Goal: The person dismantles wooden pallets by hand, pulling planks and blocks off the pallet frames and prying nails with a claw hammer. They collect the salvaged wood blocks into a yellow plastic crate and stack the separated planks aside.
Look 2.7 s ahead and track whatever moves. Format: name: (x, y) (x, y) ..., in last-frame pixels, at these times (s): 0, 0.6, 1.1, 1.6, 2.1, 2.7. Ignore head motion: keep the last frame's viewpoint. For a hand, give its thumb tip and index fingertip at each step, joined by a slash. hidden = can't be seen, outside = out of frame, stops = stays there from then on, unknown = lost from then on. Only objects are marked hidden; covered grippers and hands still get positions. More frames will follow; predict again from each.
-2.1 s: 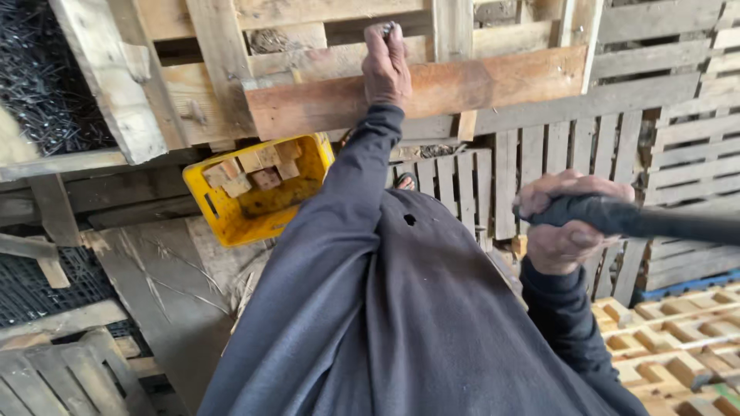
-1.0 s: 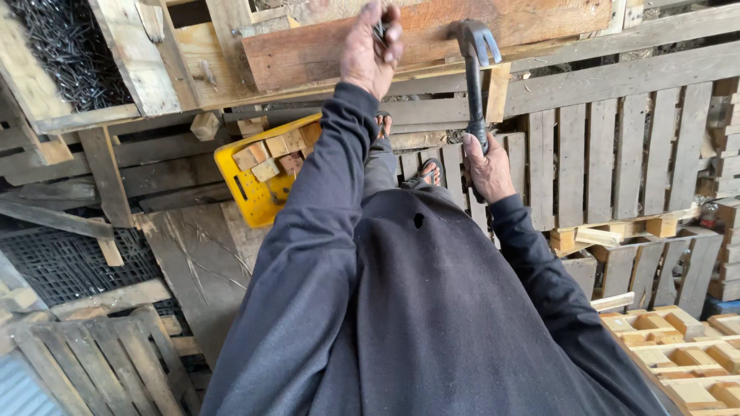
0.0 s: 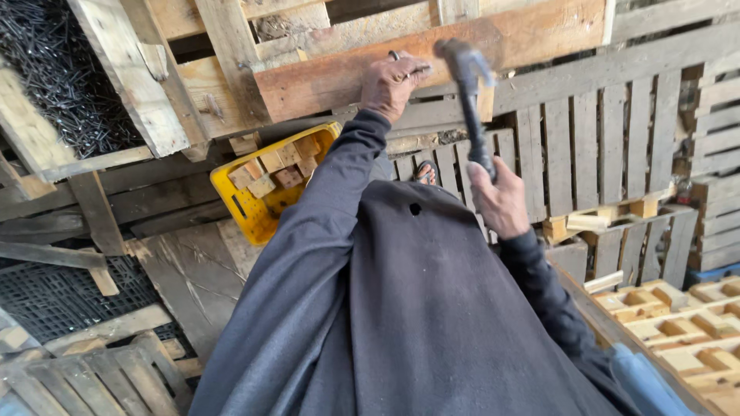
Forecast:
claw hammer with black grip: (472, 112) (564, 148) (675, 121) (475, 111) outside outside
reddish-brown wooden plank: (434, 55) (434, 55) (434, 55) (434, 55) (434, 55) (422, 42)
handful of nails: (417, 72) hidden hidden hidden hidden (273, 125)
left hand: (429, 74)/(430, 63) (378, 21)/(380, 14) (376, 12)/(374, 1) (375, 18)/(371, 2) (300, 48)/(317, 55) (282, 105)/(266, 94)
right hand: (472, 169)/(475, 174) (551, 153)/(537, 153) (665, 135)/(622, 125) (472, 162)/(476, 158) outside (362, 109)/(367, 90)

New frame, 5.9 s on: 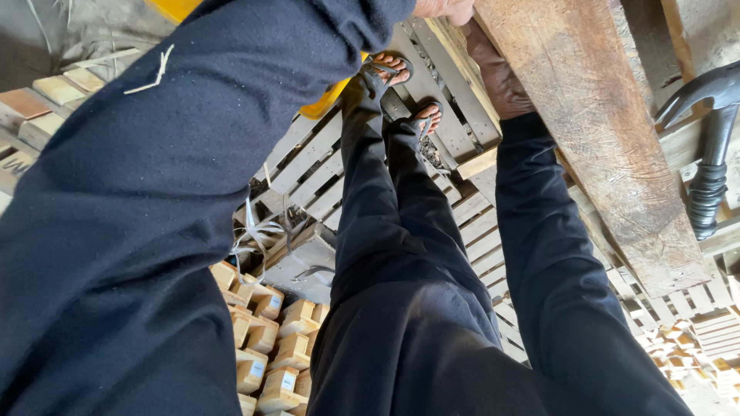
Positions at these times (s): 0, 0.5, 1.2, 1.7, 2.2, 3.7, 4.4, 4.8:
claw hammer with black grip: (715, 150) (715, 150) (715, 150) (715, 150) (715, 150) (521, 158) (555, 180) (645, 229)
reddish-brown wooden plank: (590, 121) (603, 115) (593, 115) (583, 120) (608, 168) stops
handful of nails: hidden hidden hidden outside (383, 77) outside (518, 21) (526, 5)
right hand: (496, 37)/(504, 3) (509, 31)/outside (492, 35)/outside (476, 37)/outside (580, 231)/(599, 217) (467, 214)/(474, 208) (482, 226)/(484, 224) (523, 276)/(519, 253)

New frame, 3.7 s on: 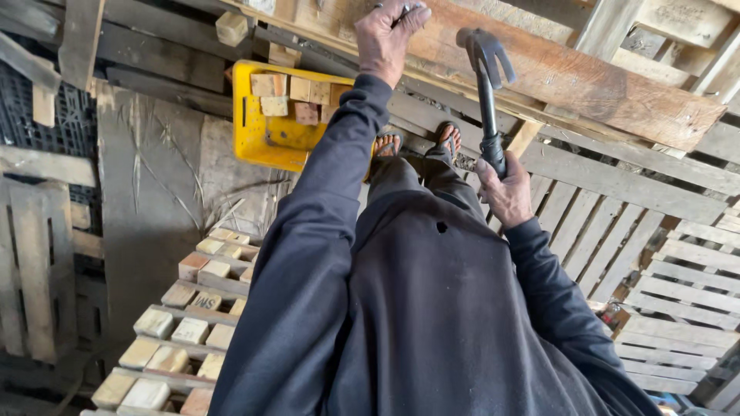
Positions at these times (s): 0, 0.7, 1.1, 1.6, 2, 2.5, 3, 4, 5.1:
claw hammer with black grip: (487, 102) (501, 97) (535, 80) (573, 114) (503, 54) (490, 86) (474, 81) (490, 89) outside
handful of nails: (404, 15) (428, 32) (425, 22) hidden hidden hidden hidden outside hidden
left hand: (429, 13)/(423, 7) (438, 39)/(428, 36) (428, 23)/(429, 10) outside outside outside outside outside (355, 6)/(352, 6)
right hand: (480, 163)/(489, 160) (483, 158)/(491, 160) (505, 159)/(506, 153) (568, 164)/(566, 137) (521, 124)/(518, 133) (494, 139)/(498, 147) (483, 136)/(502, 143) (490, 141)/(496, 152) (680, 63)/(622, 45)

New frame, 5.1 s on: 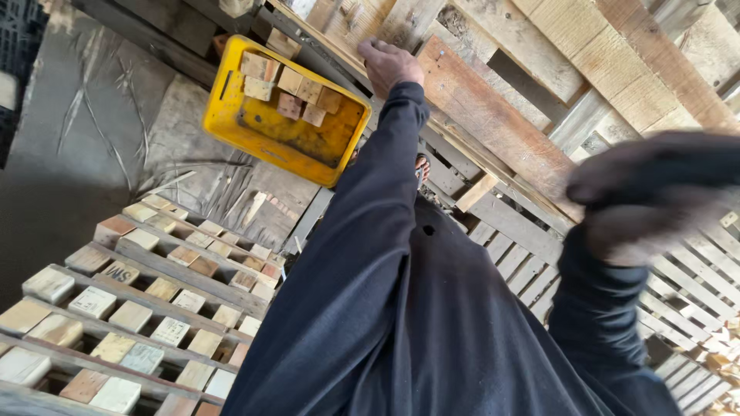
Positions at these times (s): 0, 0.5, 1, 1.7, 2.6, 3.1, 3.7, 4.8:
claw hammer with black grip: (682, 162) (714, 159) (649, 114) (485, 78) (635, 12) stops
reddish-brown wooden plank: (515, 133) (515, 133) (515, 133) (515, 133) (477, 94) (412, 127) (34, 373) outside
left hand: (377, 41)/(373, 39) (378, 45)/(377, 42) (384, 43)/(377, 37) (369, 50)/(371, 46) (358, 2)/(355, 5) (346, 147)/(342, 148) (252, 279)/(227, 268) outside/(221, 410)
right hand: (621, 195)/(585, 164) (657, 175)/(634, 165) (601, 175)/(564, 160) (486, 141)/(488, 155) (521, 135)/(523, 107) (411, 55)/(416, 41) (7, 242)/outside outside

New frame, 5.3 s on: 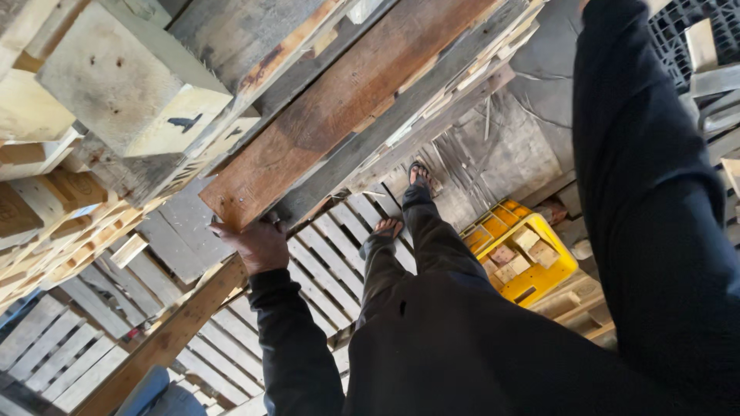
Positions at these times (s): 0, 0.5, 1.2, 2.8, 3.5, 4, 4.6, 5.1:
reddish-brown wooden plank: (347, 92) (320, 127) (320, 127) hidden hidden hidden hidden hidden
left hand: (204, 225)/(245, 202) (236, 230)/(256, 225) (409, 314)/(418, 316) outside outside unknown

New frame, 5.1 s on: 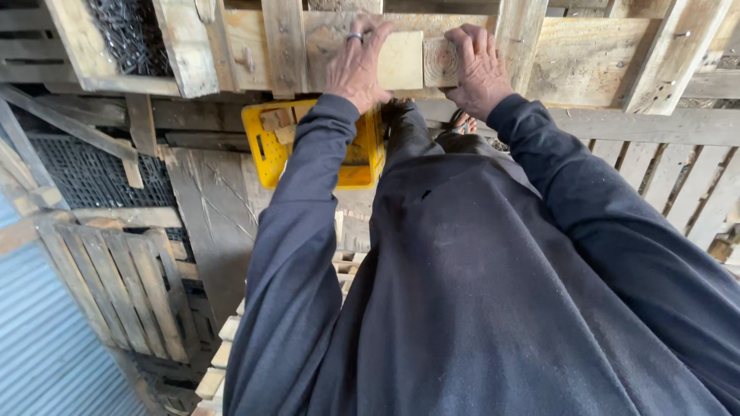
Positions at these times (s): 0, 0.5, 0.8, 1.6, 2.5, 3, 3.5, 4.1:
pale wood block with nail holes: (400, 60) (377, 45) (380, 62) (391, 65) (439, 85) (425, 80) (420, 80) (396, 78)
wood block with ring grain: (442, 62) (437, 58) (443, 62) (440, 67) (488, 91) (470, 95) (462, 89) (468, 82)
left hand: (390, 100)/(388, 18) (382, 87)/(358, 12) (374, 98)/(360, 30) (381, 104)/(365, 24) (421, 118)/(423, 51) (409, 125)/(398, 32) (407, 110)/(407, 43) (388, 113)/(371, 50)
right hand: (448, 90)/(449, 33) (442, 87)/(445, 31) (440, 88)/(446, 32) (449, 101)/(443, 29) (454, 121)/(520, 64) (476, 118)/(494, 98) (475, 113)/(493, 81) (443, 107)/(495, 80)

